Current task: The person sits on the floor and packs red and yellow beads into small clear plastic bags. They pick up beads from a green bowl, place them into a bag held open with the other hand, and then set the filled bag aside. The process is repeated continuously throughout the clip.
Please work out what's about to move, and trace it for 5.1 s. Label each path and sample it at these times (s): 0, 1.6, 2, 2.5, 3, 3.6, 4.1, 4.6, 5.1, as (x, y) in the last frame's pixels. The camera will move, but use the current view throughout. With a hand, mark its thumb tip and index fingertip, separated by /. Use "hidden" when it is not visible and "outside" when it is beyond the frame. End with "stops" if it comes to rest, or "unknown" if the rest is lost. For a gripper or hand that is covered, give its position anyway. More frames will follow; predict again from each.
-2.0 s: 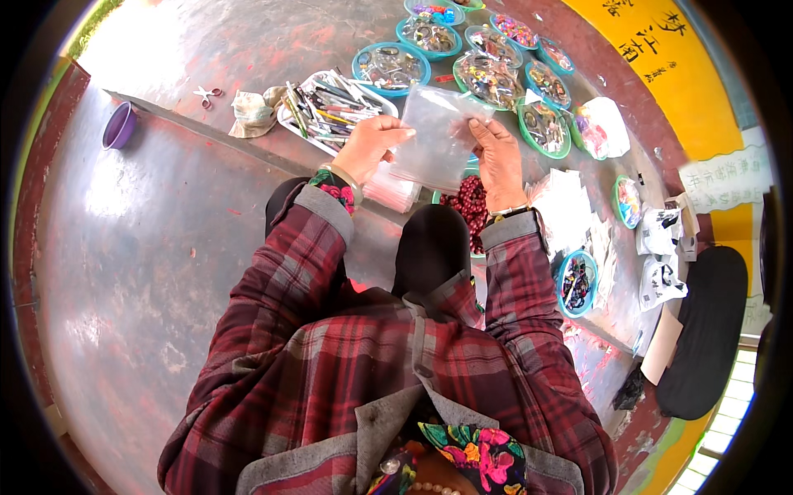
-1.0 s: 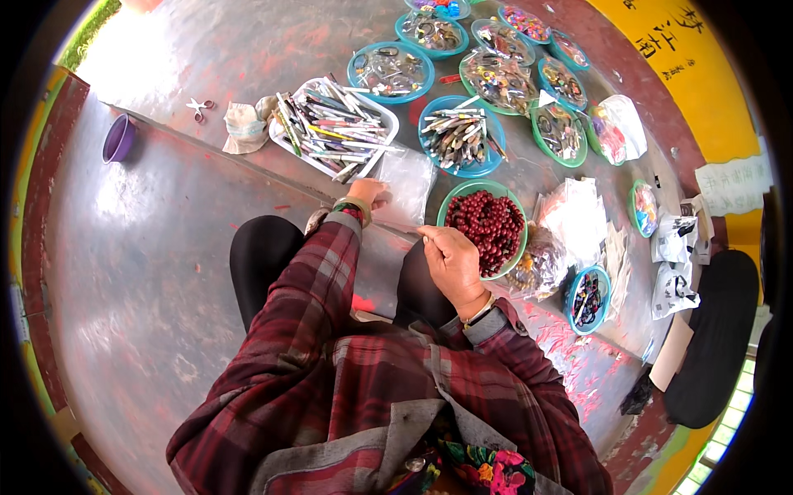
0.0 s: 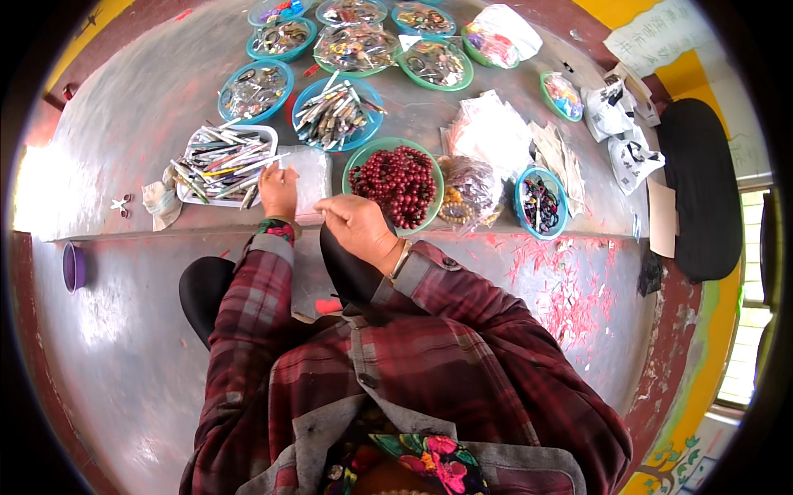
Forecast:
clear plastic bag for red bead bracelets: (473, 181) (513, 176) (465, 161) (407, 168) (396, 164) (348, 203) (361, 207) (362, 213) (365, 225)
clear plastic bag for red bead bracelets: hidden (513, 176) (465, 159) (409, 162) (398, 157) (352, 178) (361, 178) (368, 177) (355, 170)
left hand: (287, 169)/(287, 173) (262, 157)/(265, 172) (260, 163)/(262, 178) (264, 160)/(267, 174) (279, 161)/(282, 172) (325, 176)/(344, 161) (343, 186)/(351, 161) (348, 184)/(363, 160) (333, 168)/(352, 153)
right hand: (329, 211)/(324, 206) (531, 183)/(522, 176) (490, 168)/(476, 159) (436, 161)/(419, 151) (429, 153)/(411, 145) (385, 158)/(368, 154) (403, 155)/(403, 147) (390, 180)/(393, 150) (397, 217)/(391, 200)

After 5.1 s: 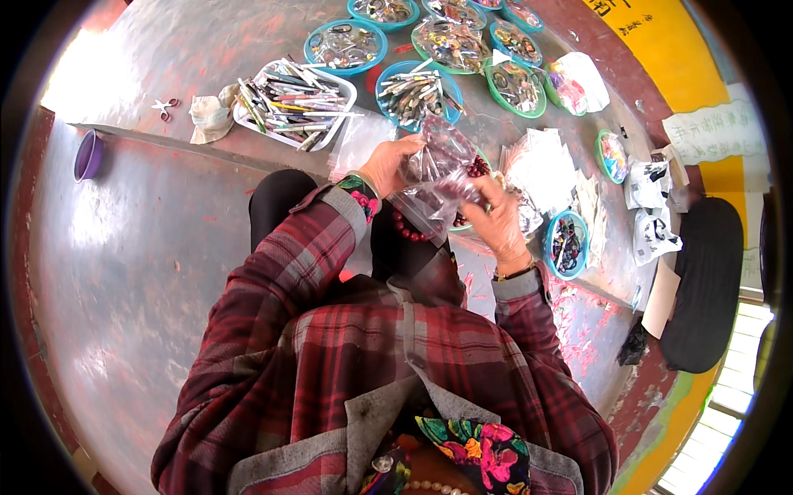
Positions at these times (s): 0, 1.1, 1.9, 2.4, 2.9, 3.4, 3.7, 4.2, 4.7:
clear plastic bag for red bead bracelets: (436, 204) (469, 180) (473, 177) (481, 162) (491, 195) (481, 201) (483, 203) stops
clear plastic bag for red bead bracelets: (440, 152) (394, 109) (396, 114) (398, 114) (402, 113) (435, 165) (435, 164) (448, 173) (454, 163)
left hand: (422, 142)/(441, 137) (371, 101)/(384, 88) (373, 103)/(388, 91) (375, 103)/(389, 91) (377, 104)/(394, 90) (418, 140)/(440, 142) (421, 136)/(437, 138) (441, 146)/(457, 146) (438, 137)/(452, 141)
right hand: (465, 208)/(465, 191) (480, 175)/(488, 167) (502, 172)/(502, 172) (509, 145)/(511, 144) (512, 141)/(510, 148) (487, 137)/(468, 146) (483, 138)/(476, 146) (486, 147)/(479, 151) (486, 142)/(483, 147)

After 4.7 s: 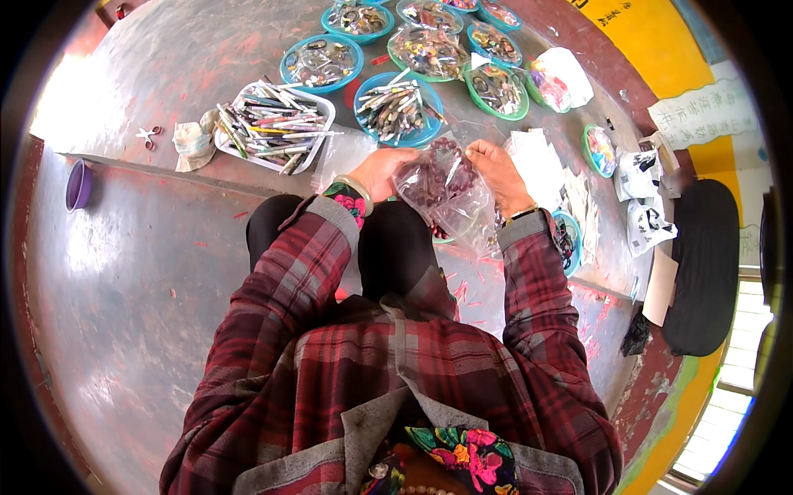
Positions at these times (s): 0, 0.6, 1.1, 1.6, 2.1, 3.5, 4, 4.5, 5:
clear plastic bag for red bead bracelets: (471, 217) (468, 210) (478, 214) (485, 221) (480, 222) (339, 299) (352, 310) (238, 187) (235, 188)
clear plastic bag for red bead bracelets: (435, 177) (440, 180) (447, 166) (462, 174) (448, 190) (333, 291) (345, 298) (235, 185) (232, 186)
left hand: (417, 152)/(431, 155) (404, 160)/(408, 165) (397, 165)/(399, 168) (394, 204)/(386, 196) (399, 138)/(403, 135) (294, 225)/(326, 226) (323, 253)/(344, 240) (192, 175)/(204, 163) (195, 206)/(191, 189)
right hand: (467, 152)/(463, 158) (466, 154)/(468, 154) (480, 153)/(482, 154) (490, 164)/(490, 166) (474, 180)/(474, 182) (362, 248)/(349, 235) (357, 243)/(362, 228) (352, 206)/(356, 201) (358, 255)/(358, 249)

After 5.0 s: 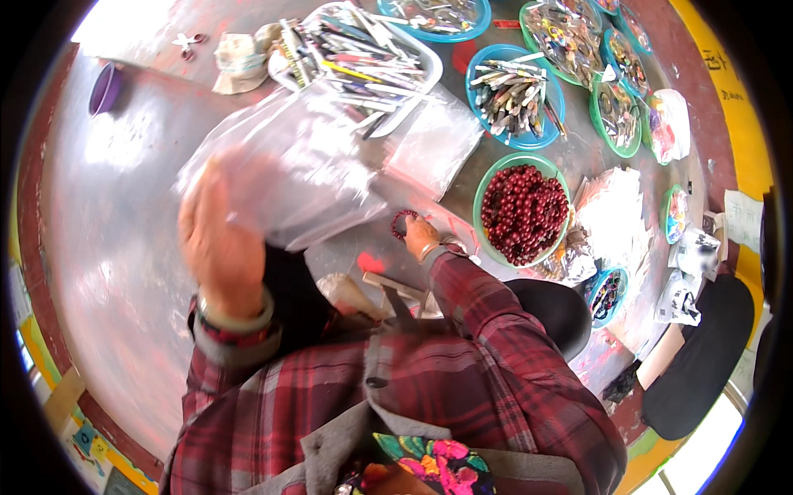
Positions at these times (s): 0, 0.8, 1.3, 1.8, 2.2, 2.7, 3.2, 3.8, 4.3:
clear plastic bag for red bead bracelets: (291, 167) (359, 179) (410, 239) (447, 255) (455, 314) (476, 316) (468, 304) (461, 305) (456, 287)
clear plastic bag for red bead bracelets: (287, 163) (357, 174) (409, 233) (446, 249) (457, 310) (478, 312) (470, 301) (462, 302) (457, 284)
red bead bracelet: (405, 225) (402, 266) (542, 170) hidden hidden hidden hidden hidden hidden
left hand: (223, 189)/(220, 157) (290, 163)/(304, 143) (369, 135)/(387, 129) (416, 154)/(432, 146) (433, 168)/(452, 171) (444, 202)/(464, 188) (432, 166)/(455, 171) (445, 175)/(458, 177) (412, 145)/(433, 143)
right hand: (410, 230)/(412, 222) (408, 254)/(408, 253) (557, 170)/(549, 163) (542, 171)/(543, 159) (500, 213)/(492, 177) (536, 210)/(520, 195) (550, 200)/(536, 189) (521, 202)/(523, 193) (484, 217)/(477, 200)

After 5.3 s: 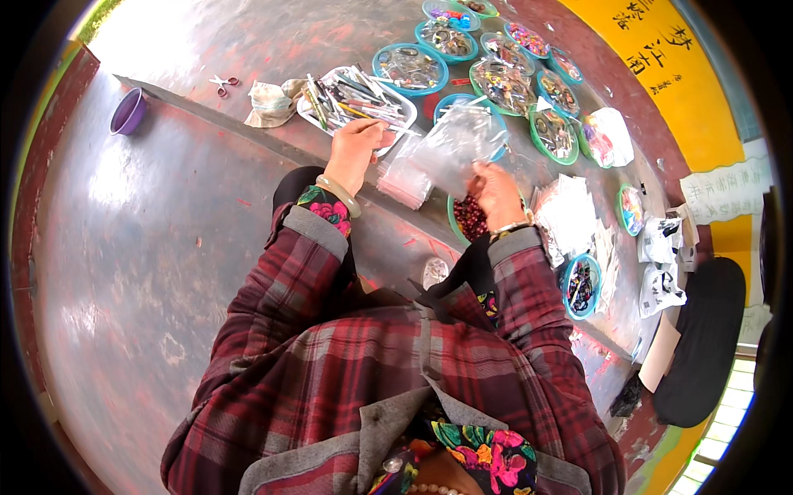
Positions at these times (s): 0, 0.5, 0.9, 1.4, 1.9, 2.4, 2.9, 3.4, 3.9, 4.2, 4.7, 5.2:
clear plastic bag for red bead bracelets: (458, 146) (416, 171) (412, 170) (413, 163) stops
clear plastic bag for red bead bracelets: (458, 146) (416, 171) (412, 170) (413, 163) stops
left hand: (381, 126)/(387, 124) (377, 131)/(386, 131) (385, 134)/(393, 133) (383, 136)/(391, 135) (385, 137)/(393, 136) (386, 138)/(394, 139) (373, 145)/(383, 148) (381, 141)/(387, 144) (402, 139)/(397, 156) (415, 147)/(410, 162) (419, 151)/(414, 168) (429, 153)/(423, 169)
right hand: (478, 164)/(477, 161) (432, 186)/(428, 184) (431, 177)/(431, 178) (389, 230)/(386, 230) (393, 206)/(390, 201) (402, 171)/(409, 155) (393, 186)/(410, 156) (403, 170)/(405, 170) (552, 269)/(550, 270) (542, 263)/(540, 266) (551, 262)/(548, 263) (554, 260)/(561, 257)

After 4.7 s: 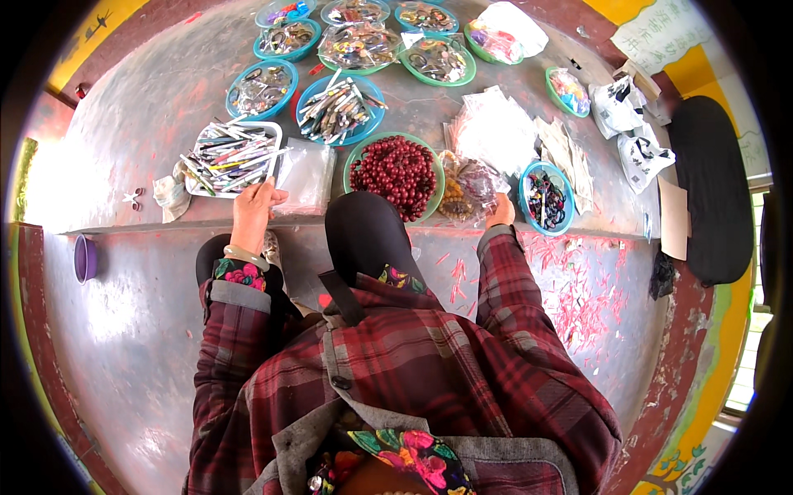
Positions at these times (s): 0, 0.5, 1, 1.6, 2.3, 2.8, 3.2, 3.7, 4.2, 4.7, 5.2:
small clear bag for red beads: (477, 183) (484, 183) (408, 175) (353, 164) (418, 177) (398, 168) (397, 163) (432, 143) (380, 173) (364, 196) (350, 230)
left hand: (270, 180)/(277, 196) (280, 176)/(286, 192) (376, 215)/(362, 159) (319, 161)/(340, 149) (335, 158)/(351, 155) (326, 164)/(337, 165) (351, 176)/(354, 184) (359, 181)/(363, 182) (358, 157)/(357, 133) (341, 193)/(350, 185) (303, 217)/(324, 213)
right hand: (499, 190)/(498, 191) (503, 186)/(510, 179) (447, 149)/(436, 154) (409, 171)/(383, 168) (445, 171)/(442, 168) (428, 149)/(426, 146) (424, 138)/(429, 142) (457, 119)/(460, 119) (387, 158)/(383, 155) (375, 194)/(370, 177) (376, 212)/(372, 205)

